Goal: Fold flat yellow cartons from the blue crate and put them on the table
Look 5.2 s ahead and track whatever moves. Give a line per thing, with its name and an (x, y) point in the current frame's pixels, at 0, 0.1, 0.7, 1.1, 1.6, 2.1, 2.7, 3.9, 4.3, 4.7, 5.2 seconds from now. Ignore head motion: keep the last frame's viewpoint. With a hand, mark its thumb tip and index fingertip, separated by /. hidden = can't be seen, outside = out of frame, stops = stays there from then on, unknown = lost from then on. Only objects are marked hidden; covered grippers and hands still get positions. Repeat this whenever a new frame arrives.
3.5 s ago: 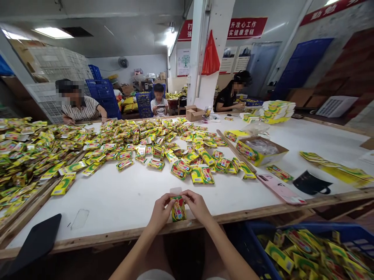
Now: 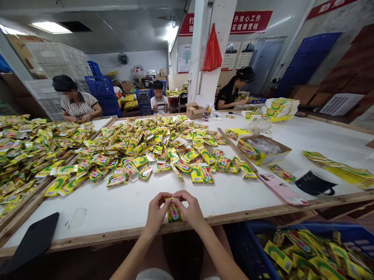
small yellow carton: (174, 211) (174, 210) (175, 210) (176, 205) (180, 208) (335, 245) hidden hidden hidden hidden hidden
small yellow carton: (176, 173) (176, 173) (176, 173) (176, 173) (176, 173) (174, 170) (182, 197) (175, 208) (175, 209) (269, 216) hidden
small yellow carton: (164, 166) (164, 166) (164, 166) (164, 166) (164, 166) (164, 166) (164, 166) (164, 166) (164, 166) (164, 166) (173, 194)
left hand: (172, 198)/(172, 197) (172, 196)/(172, 196) (170, 204)/(172, 200) (171, 226)/(180, 223) (178, 226)/(186, 224) (183, 172)/(173, 166) (177, 208)/(176, 197) (173, 194)/(173, 193) (172, 198)/(173, 197) (162, 175)/(159, 169) (162, 192)/(164, 192)
right hand: (175, 198)/(173, 198) (175, 195)/(173, 195) (177, 202)/(176, 197) (189, 200)/(182, 191) (189, 206)/(184, 195) (301, 234)/(318, 224) (178, 197)/(176, 195) (176, 193)/(175, 194) (176, 196)/(176, 197) (249, 207)/(253, 205) (187, 196)/(186, 190)

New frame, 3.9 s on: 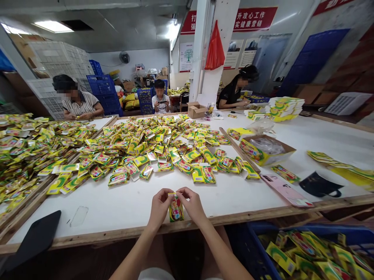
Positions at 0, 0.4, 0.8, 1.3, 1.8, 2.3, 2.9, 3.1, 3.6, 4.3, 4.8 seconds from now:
small yellow carton: (176, 208) (176, 209) (273, 218) hidden hidden hidden hidden hidden hidden hidden hidden
small yellow carton: (165, 166) (165, 166) (165, 166) (170, 193) (170, 208) (169, 210) (168, 204) (169, 207) (207, 223) hidden hidden
small yellow carton: (146, 172) (146, 172) (146, 172) (146, 172) (146, 172) (146, 172) (146, 172) (146, 172) (146, 172) (167, 194) (174, 206)
left hand: (174, 194)/(174, 193) (173, 198)/(174, 197) (163, 174)/(160, 169) (163, 191)/(165, 192) (167, 199)/(167, 197) (166, 197)/(168, 197) (165, 207)/(168, 203) (162, 220)/(168, 215) (200, 233)/(201, 217) (170, 202)/(162, 190) (172, 201)/(171, 191)
right hand: (177, 192)/(176, 193) (177, 195)/(177, 197) (252, 209)/(256, 206) (188, 196)/(188, 190) (175, 198)/(174, 196) (172, 197)/(169, 198) (175, 204)/(172, 199) (181, 209)/(177, 198) (214, 224)/(210, 216) (184, 203)/(187, 193) (179, 197)/(173, 196)

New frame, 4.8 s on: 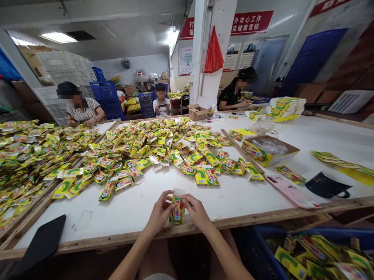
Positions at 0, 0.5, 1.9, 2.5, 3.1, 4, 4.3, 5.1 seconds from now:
small yellow carton: (136, 173) (136, 173) (148, 172) (180, 211) (180, 212) (181, 212) hidden hidden
small yellow carton: (187, 169) (187, 169) (187, 169) (187, 169) (187, 169) (187, 169) (187, 169) (174, 202)
left hand: (176, 204)/(174, 194) (171, 201)/(173, 201) (155, 180)/(152, 171) (180, 199)/(172, 193) (176, 201)/(176, 194) (176, 206)/(178, 201) (174, 203)/(175, 202) (172, 199)/(167, 190)
right hand: (183, 200)/(177, 199) (176, 201)/(172, 201) (224, 216)/(222, 212) (185, 203)/(181, 203) (183, 196)/(181, 194) (186, 203)/(183, 203) (265, 202)/(266, 203) (178, 208)/(177, 194)

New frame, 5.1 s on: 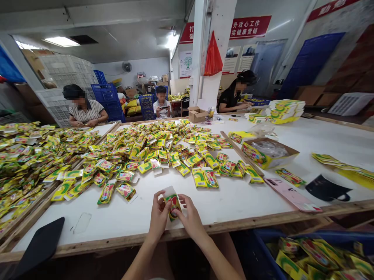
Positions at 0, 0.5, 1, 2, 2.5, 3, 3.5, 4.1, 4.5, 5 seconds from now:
small yellow carton: (172, 204) (179, 214) (179, 214) hidden hidden hidden hidden hidden hidden hidden
small yellow carton: (126, 191) (126, 191) (126, 191) (171, 207) (178, 214) (178, 213) (178, 214) (216, 213) hidden hidden
left hand: (171, 201)/(166, 192) (175, 201)/(175, 194) (175, 200)/(177, 201) (170, 204)/(163, 193) (174, 207)/(177, 202) (175, 204)/(173, 195) (176, 201)/(176, 200) (172, 205)/(171, 198) (175, 208)/(177, 207) (177, 208)/(176, 204)
right hand: (177, 211)/(176, 197) (183, 199)/(179, 195) (181, 199)/(179, 201) (187, 208)/(184, 200) (179, 204)/(178, 206) (183, 199)/(181, 200) (180, 199)/(179, 199) (224, 206)/(219, 202) (199, 184)/(203, 180) (199, 192)/(201, 184)

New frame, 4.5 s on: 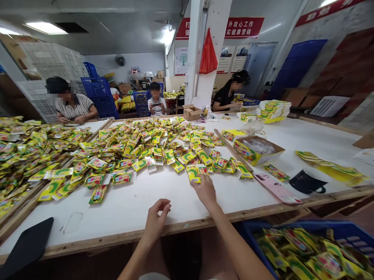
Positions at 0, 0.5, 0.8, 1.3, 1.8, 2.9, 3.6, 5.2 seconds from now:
small yellow carton: (193, 174) (193, 178) (183, 189) (173, 213) (171, 223) (167, 213) (175, 210) (180, 210)
left hand: (170, 204)/(171, 203) (172, 204)/(171, 201) (169, 199)/(168, 193) (164, 216)/(169, 211) (165, 225)/(168, 217) (160, 214)/(164, 205) (171, 206)/(173, 199) (171, 202)/(171, 192)
right hand: (193, 180)/(197, 176) (194, 188)/(195, 180) (184, 192)/(183, 186) (186, 207)/(182, 198) (186, 208)/(174, 208) (182, 220)/(175, 212) (179, 205)/(178, 193) (186, 199)/(184, 197)

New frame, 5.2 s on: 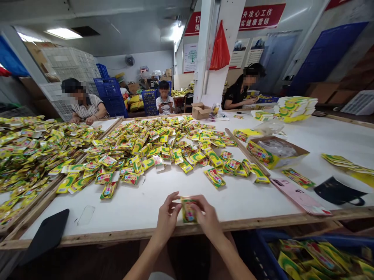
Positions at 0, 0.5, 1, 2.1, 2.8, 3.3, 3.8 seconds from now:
small yellow carton: (130, 178) (136, 179) (183, 207) (184, 214) hidden hidden hidden
small yellow carton: (215, 178) (215, 178) (215, 178) (215, 178) (215, 177) (185, 194) (184, 209)
left hand: (180, 202)/(179, 192) (143, 185)/(143, 175) (180, 204)/(176, 194) (181, 199)/(182, 197) (181, 204)/(181, 202) (184, 198)/(177, 186) (182, 199)/(181, 192)
right hand: (195, 201)/(192, 198) (261, 224)/(262, 222) (191, 202)/(190, 192) (186, 198)/(185, 199) (221, 184)/(225, 177) (187, 205)/(192, 190) (190, 196)/(187, 192)

